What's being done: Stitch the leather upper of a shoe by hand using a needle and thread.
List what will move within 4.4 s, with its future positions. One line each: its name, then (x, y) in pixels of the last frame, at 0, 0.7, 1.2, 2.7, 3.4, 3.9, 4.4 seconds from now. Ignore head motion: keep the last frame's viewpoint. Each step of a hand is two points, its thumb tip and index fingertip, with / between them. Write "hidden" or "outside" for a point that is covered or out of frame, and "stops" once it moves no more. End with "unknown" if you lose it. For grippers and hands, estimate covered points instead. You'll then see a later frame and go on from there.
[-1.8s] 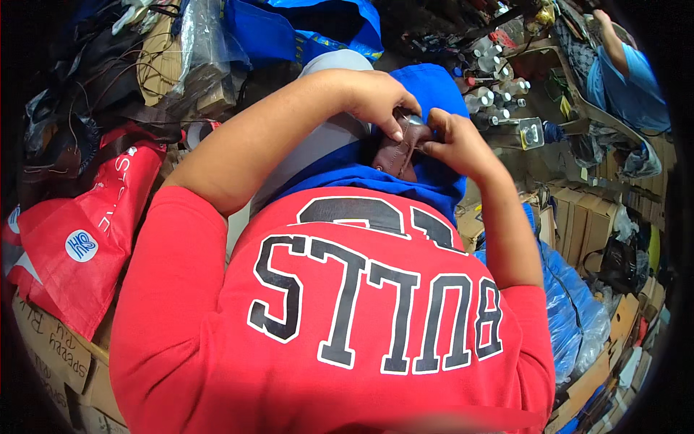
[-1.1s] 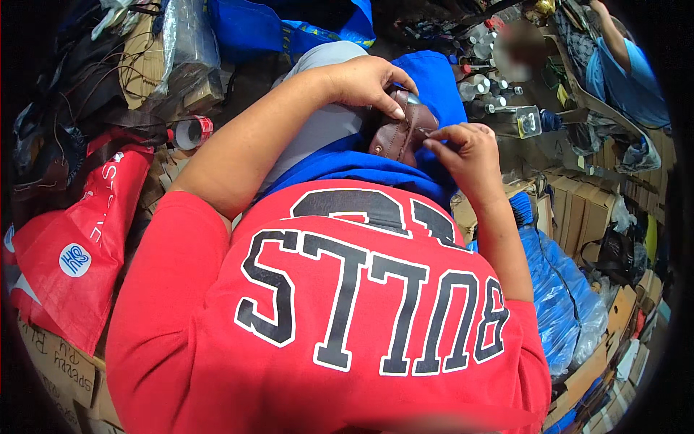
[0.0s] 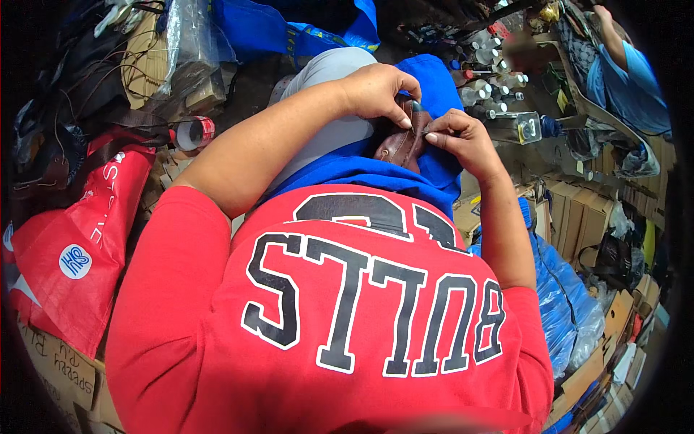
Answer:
brown leather shoe: (406, 139) (396, 134) stops
sewing needle with dark thread: (422, 130) (409, 127) (399, 125) (396, 121) (397, 120) hidden hidden
left hand: (402, 125)/(414, 102) (274, 62)/(297, 34) (383, 120)/(391, 119) (368, 117)/(388, 115) (385, 126)/(392, 118) (396, 119)/(392, 111) (386, 114)/(396, 110)
right hand: (427, 140)/(429, 133) (424, 154)/(416, 135) (437, 140)/(419, 127) (427, 139)/(413, 123) (414, 133)/(411, 117) (414, 125)/(419, 126) (424, 126)/(421, 123)

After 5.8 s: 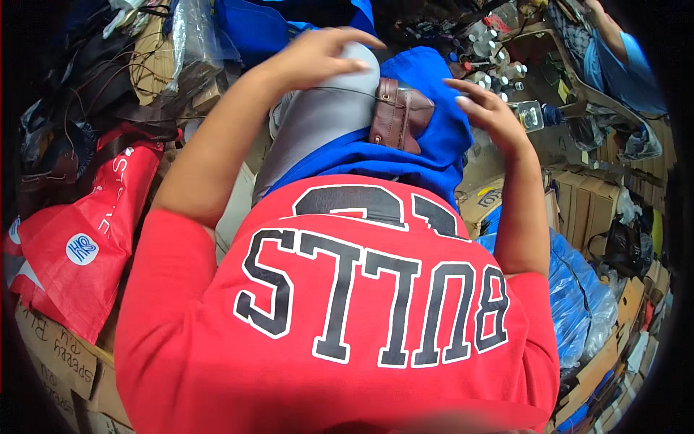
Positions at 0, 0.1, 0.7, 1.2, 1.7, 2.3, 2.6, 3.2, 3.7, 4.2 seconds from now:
brown leather shoe: (400, 116) (401, 120) (406, 127) (405, 130) (407, 131) (401, 128) stops
sewing needle with dark thread: hidden hidden (425, 133) (425, 118) (421, 117) (414, 116) (400, 107) (401, 111) (405, 114) (396, 114)
left hand: (360, 64)/(373, 46) (390, 95)/(407, 75) (402, 113)/(410, 94) (402, 114)/(411, 95) (402, 114)/(411, 96) (395, 106)/(413, 82) (376, 105)/(389, 97) (381, 104)/(392, 103) (384, 112)/(394, 110) (371, 116)/(386, 112)
right hand: (459, 102)/(448, 89) (433, 109)/(425, 96) (449, 139)/(442, 131) (439, 128)/(438, 120) (434, 124)/(429, 117) (425, 130)/(423, 118) (431, 138)/(420, 123) (441, 128)/(418, 114) (435, 129)/(418, 116) (428, 130)/(414, 116)

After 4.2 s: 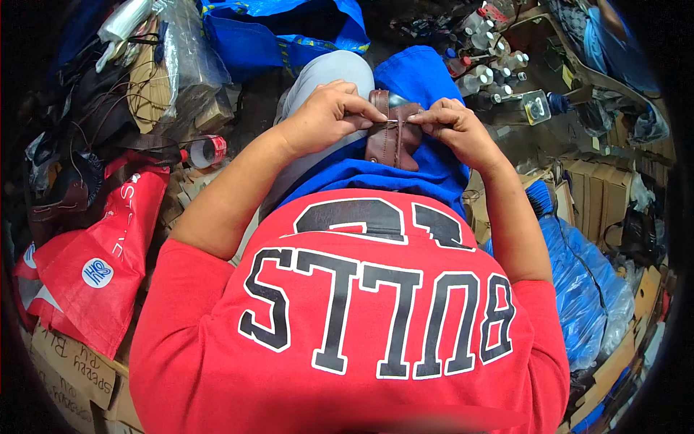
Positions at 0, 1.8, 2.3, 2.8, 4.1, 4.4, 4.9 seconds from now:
sewing needle with dark thread: (391, 120) (390, 112) hidden hidden hidden (421, 126) (415, 109)
left hand: (367, 125)/(382, 120) (380, 120)/(382, 109) (388, 112)/(392, 107) (379, 113)/(388, 106) (261, 49)/(263, 54) (381, 96)/(386, 79) (396, 108)/(398, 87)
right hand: (427, 133)/(412, 121) (409, 122)/(408, 111) (403, 116)/(412, 117) (416, 117)/(416, 115) (523, 121)/(516, 116) (443, 130)/(438, 121) (432, 116)/(428, 106)

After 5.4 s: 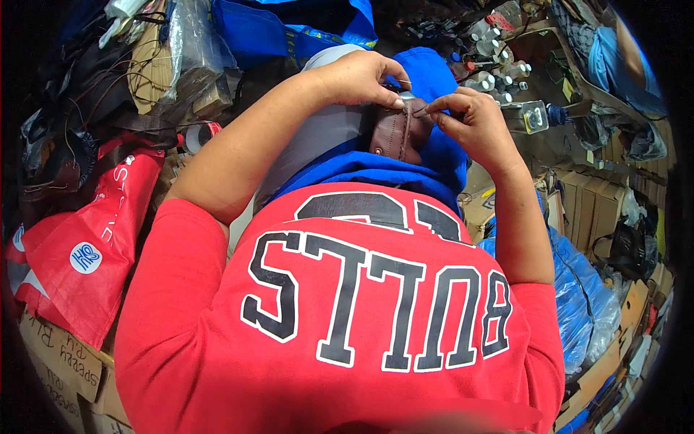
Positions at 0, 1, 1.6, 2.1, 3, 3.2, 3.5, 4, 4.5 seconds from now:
sewing needle with dark thread: (420, 111) hidden (418, 114) (417, 114) (402, 112) stops
left hand: (401, 107)/(403, 88) (400, 109)/(404, 87) (394, 108)/(406, 89) (396, 114)/(405, 94) (303, 78)/(319, 64) (374, 105)/(384, 100) (377, 107)/(388, 103) (380, 104)/(390, 103) (384, 109)/(393, 109)

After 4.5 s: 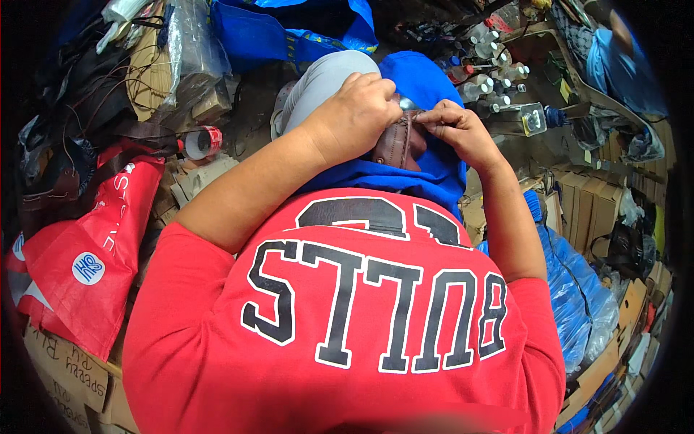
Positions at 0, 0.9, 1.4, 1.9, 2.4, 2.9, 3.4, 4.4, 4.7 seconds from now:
sewing needle with dark thread: (398, 119) (395, 120) (387, 106) (401, 118) (404, 119) (398, 113) (396, 122) (385, 113) (387, 111)
left hand: (386, 116)/(395, 116) (365, 123)/(386, 118) (355, 107)/(376, 99) (374, 113)/(393, 111) (383, 119)/(397, 117) (374, 115)/(389, 110) (378, 125)/(382, 119) (364, 112)/(363, 106) (372, 110)/(365, 105)

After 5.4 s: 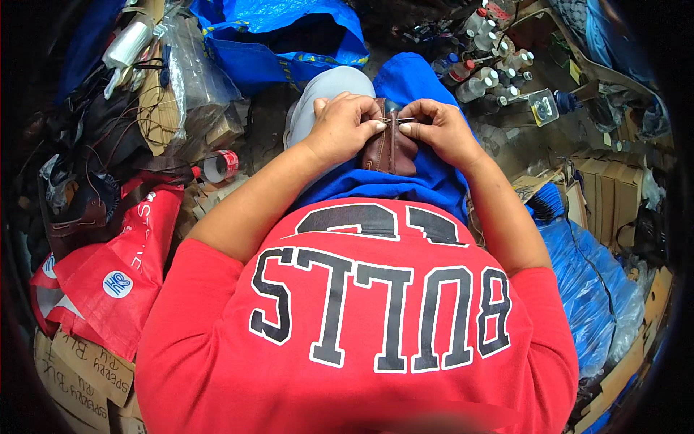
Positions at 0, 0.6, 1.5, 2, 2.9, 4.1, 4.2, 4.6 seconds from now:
brown leather shoe: (389, 140) (391, 140) (389, 140) (381, 148) (397, 137) (403, 146) stops
sewing needle with dark thread: (386, 120) (386, 121) hidden hidden hidden (421, 128) stops
left hand: (379, 128)/(372, 125) (369, 126)/(363, 120) (331, 134)/(343, 130) (363, 54)/(379, 71) (383, 113)/(396, 80) (397, 130)/(411, 107) stops
right hand: (402, 128)/(400, 119) (410, 128)/(419, 126) (446, 135)/(443, 134) (485, 44)/(466, 55) (425, 122)/(419, 101) (436, 136)/(433, 129) (435, 136)/(432, 129) (430, 134)/(425, 126)

